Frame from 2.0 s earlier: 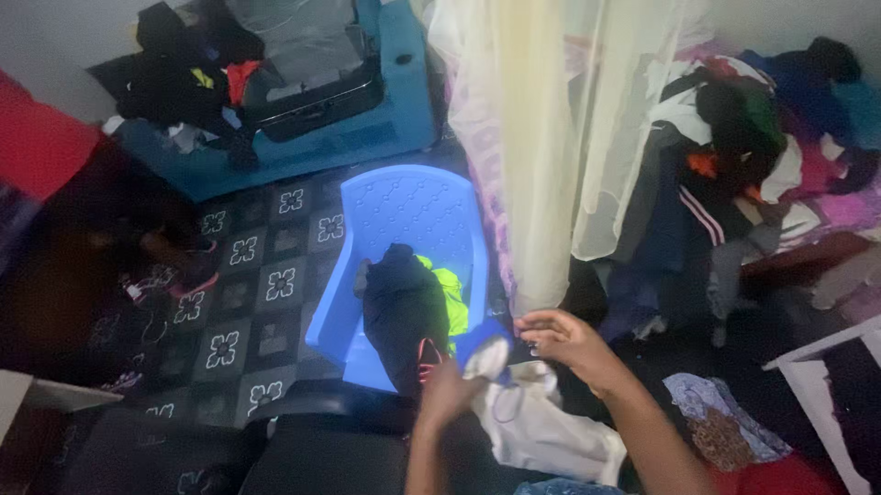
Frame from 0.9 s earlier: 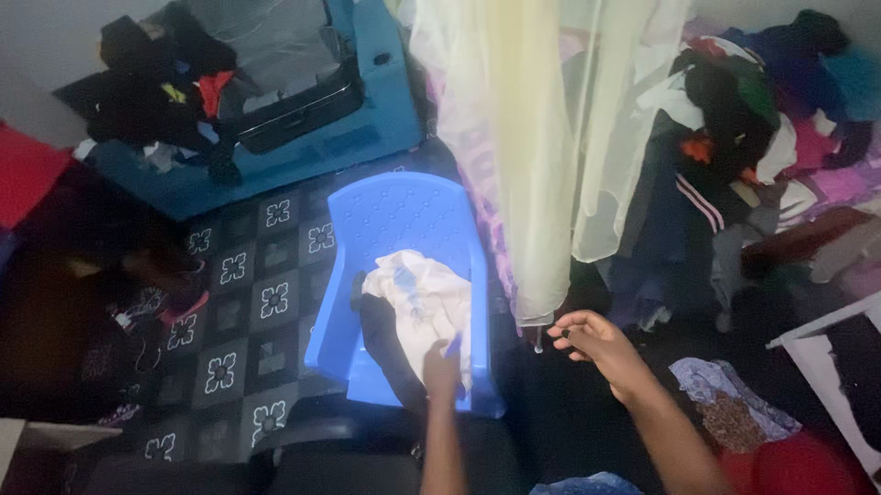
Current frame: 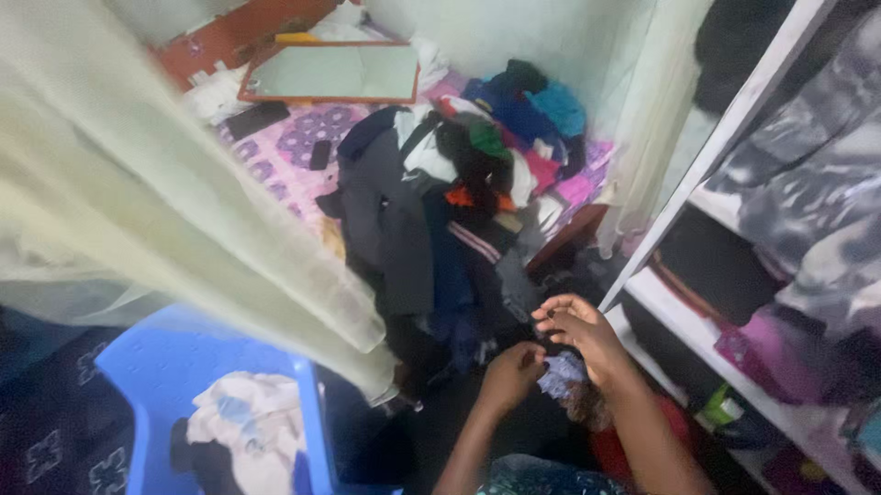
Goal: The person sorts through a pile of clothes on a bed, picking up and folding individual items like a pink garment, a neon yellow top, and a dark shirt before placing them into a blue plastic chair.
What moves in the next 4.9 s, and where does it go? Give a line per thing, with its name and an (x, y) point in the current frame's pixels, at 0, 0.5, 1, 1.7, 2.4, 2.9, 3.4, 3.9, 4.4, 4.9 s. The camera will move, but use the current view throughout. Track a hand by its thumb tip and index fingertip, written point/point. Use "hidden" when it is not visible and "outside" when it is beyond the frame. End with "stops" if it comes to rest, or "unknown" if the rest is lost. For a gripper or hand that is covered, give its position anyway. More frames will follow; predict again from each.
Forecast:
green garment: (485, 136) (485, 136) (485, 136) (476, 129) (501, 202) (529, 304) (509, 368) (415, 376) outside outside
left hand: (544, 361)/(540, 353) (550, 303)/(547, 292) (491, 212)/(486, 209) (474, 130)/(473, 143) (486, 245)/(479, 249) (489, 268)/(507, 267) (472, 400)/(491, 370) (389, 401)/(399, 394) (337, 461)/(343, 448) (308, 489)/(317, 474)
right hand: (554, 310)/(548, 307) (566, 249)/(562, 249) (531, 201)/(525, 208) (560, 228)/(555, 234) (531, 216)/(513, 224) (525, 323)/(500, 307) (550, 284)/(516, 296) (420, 405)/(421, 387) (371, 480)/(374, 462) (368, 489)/(380, 473)

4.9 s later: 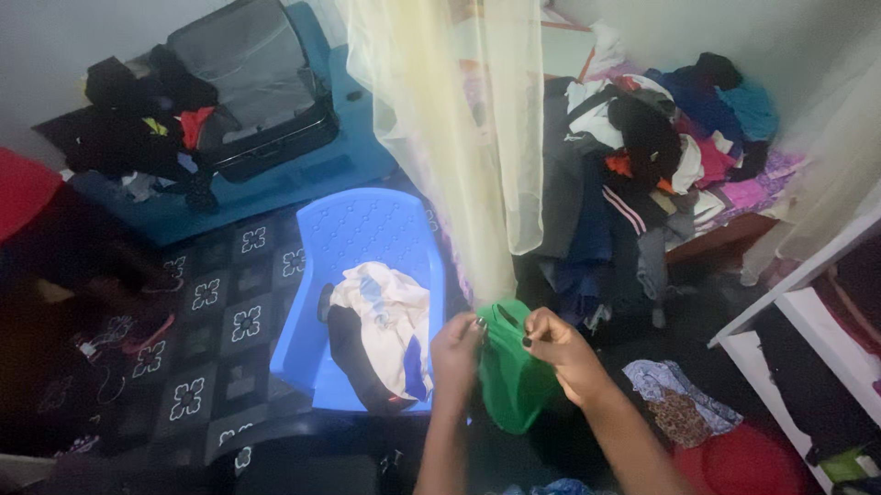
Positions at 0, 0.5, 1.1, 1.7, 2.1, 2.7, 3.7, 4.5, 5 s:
green garment: (512, 368) (509, 359) (519, 373) (524, 369) (542, 343) (504, 370) (556, 371) (529, 340) (501, 345)
left hand: (479, 328)/(485, 322) (419, 320)/(430, 314) (514, 324)/(530, 318) (483, 355)/(469, 324) (495, 330)/(507, 326) (431, 329)/(444, 314) (545, 364)/(544, 360) (516, 293)/(514, 283) (470, 279)/(463, 253)
right hand: (525, 349)/(538, 341) (594, 314)/(597, 312) (509, 344)/(503, 341) (528, 319)/(516, 314) (584, 297)/(571, 284) (561, 334)/(545, 319) (573, 312)/(561, 300) (531, 335)/(536, 328) (534, 321)/(513, 321)

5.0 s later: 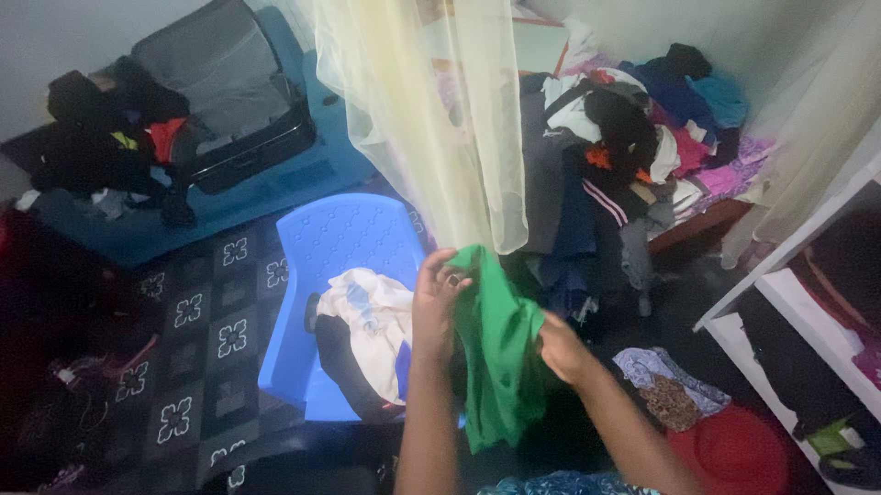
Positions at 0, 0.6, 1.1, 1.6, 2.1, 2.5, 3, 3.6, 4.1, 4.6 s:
green garment: (496, 344) (514, 306) (477, 345) (499, 372) (523, 350) (494, 341) (480, 370) (493, 411) (337, 297) (371, 326)
left hand: (460, 281)/(451, 254) (516, 329)/(505, 314) (422, 291)/(433, 282) (470, 332)/(476, 325) (467, 322)/(479, 306) (458, 323)/(437, 300) (430, 325)/(427, 312) (461, 386)/(454, 368) (327, 295)/(313, 279) (435, 332)/(425, 331)
right hand: (525, 317)/(505, 318) (538, 298)/(518, 265) (513, 340)/(506, 300) (511, 311)/(493, 293) (538, 304)/(534, 282) (521, 317)/(520, 304) (508, 361)/(513, 336) (471, 369)/(465, 355) (489, 344)/(484, 334) (532, 320)/(527, 313)

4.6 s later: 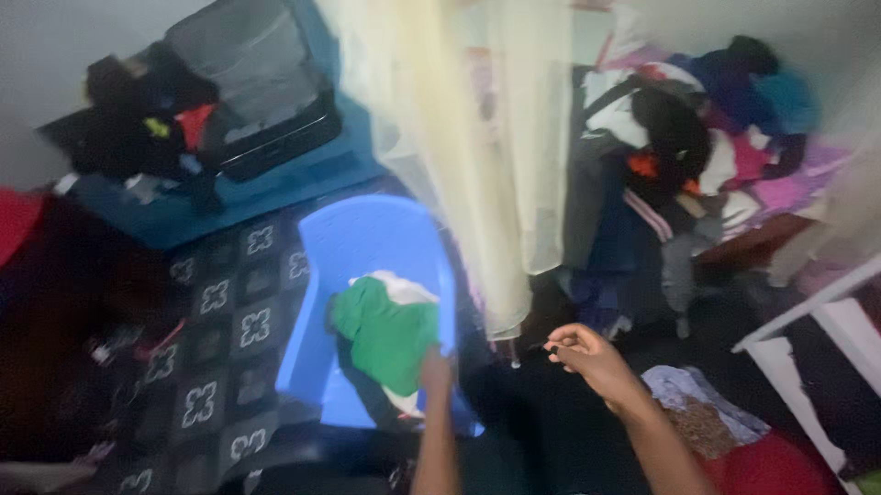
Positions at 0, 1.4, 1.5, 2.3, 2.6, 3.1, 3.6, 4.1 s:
dark maroon garment: (672, 127) (672, 127) (672, 127) (659, 73) (672, 154) (676, 236) (629, 135) (624, 273)
left hand: (453, 344)/(442, 341) (675, 189)/(669, 187) (675, 176)/(664, 170) (636, 117)/(629, 111) (670, 194)/(663, 183) (638, 220)/(651, 222) (630, 152)/(621, 136) (552, 207)/(561, 189)
right hand: (555, 347)/(550, 337) (756, 230)/(743, 238) (756, 228)/(743, 238) (695, 197)/(684, 207) (699, 190)/(675, 194) (693, 262)/(686, 244) (776, 285)/(744, 271) (665, 306)/(662, 282)

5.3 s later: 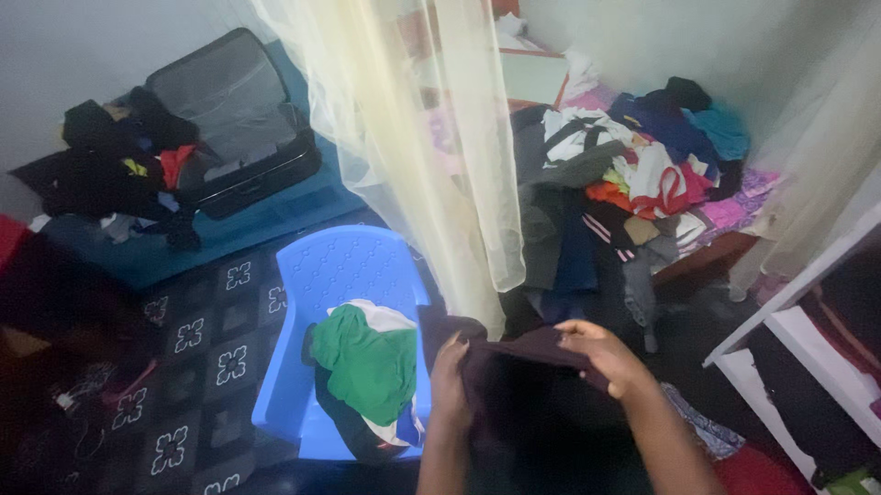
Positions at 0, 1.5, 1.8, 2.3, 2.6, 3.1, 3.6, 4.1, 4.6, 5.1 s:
dark maroon garment: (523, 385) (530, 376) (549, 377) (514, 372) (473, 375) (551, 377) (545, 377) (518, 379) (534, 378) (565, 392)
left hand: (459, 347)/(463, 329) (519, 386)/(511, 365) (485, 367)/(494, 353) (494, 348)/(515, 326) (372, 335)/(384, 320) (517, 374)/(504, 356) (489, 341)/(504, 323) (475, 341)/(483, 317) (472, 355)/(466, 338) (543, 390)/(538, 390)
right hand: (560, 338)/(551, 331) (548, 319)/(528, 316) (630, 290)/(614, 279) (508, 351)/(525, 316) (534, 332)/(528, 318) (537, 332)/(526, 322) (586, 327)/(626, 293) (575, 348)/(575, 339) (569, 336)/(559, 332) (565, 340)/(558, 339)

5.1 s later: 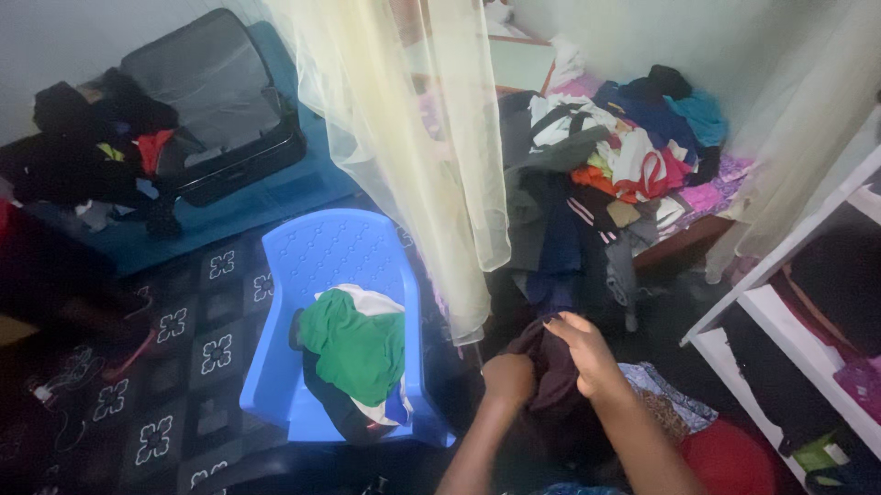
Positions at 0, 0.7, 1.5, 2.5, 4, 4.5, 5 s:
dark maroon garment: (551, 374) (520, 373) (526, 365) (501, 362) (482, 368) (489, 358) (533, 348)
left hand: (529, 373)/(524, 373) (486, 334)/(484, 327) (488, 337)/(484, 328) (449, 326)/(439, 320) (420, 310)/(425, 297) (439, 316)/(444, 309) (514, 391)/(517, 342)
right hand: (551, 322)/(544, 322) (539, 329)/(530, 344) (545, 318)/(533, 322) (545, 308)/(530, 313) (517, 323)/(521, 323) (511, 344)/(502, 329) (566, 293)/(533, 300)

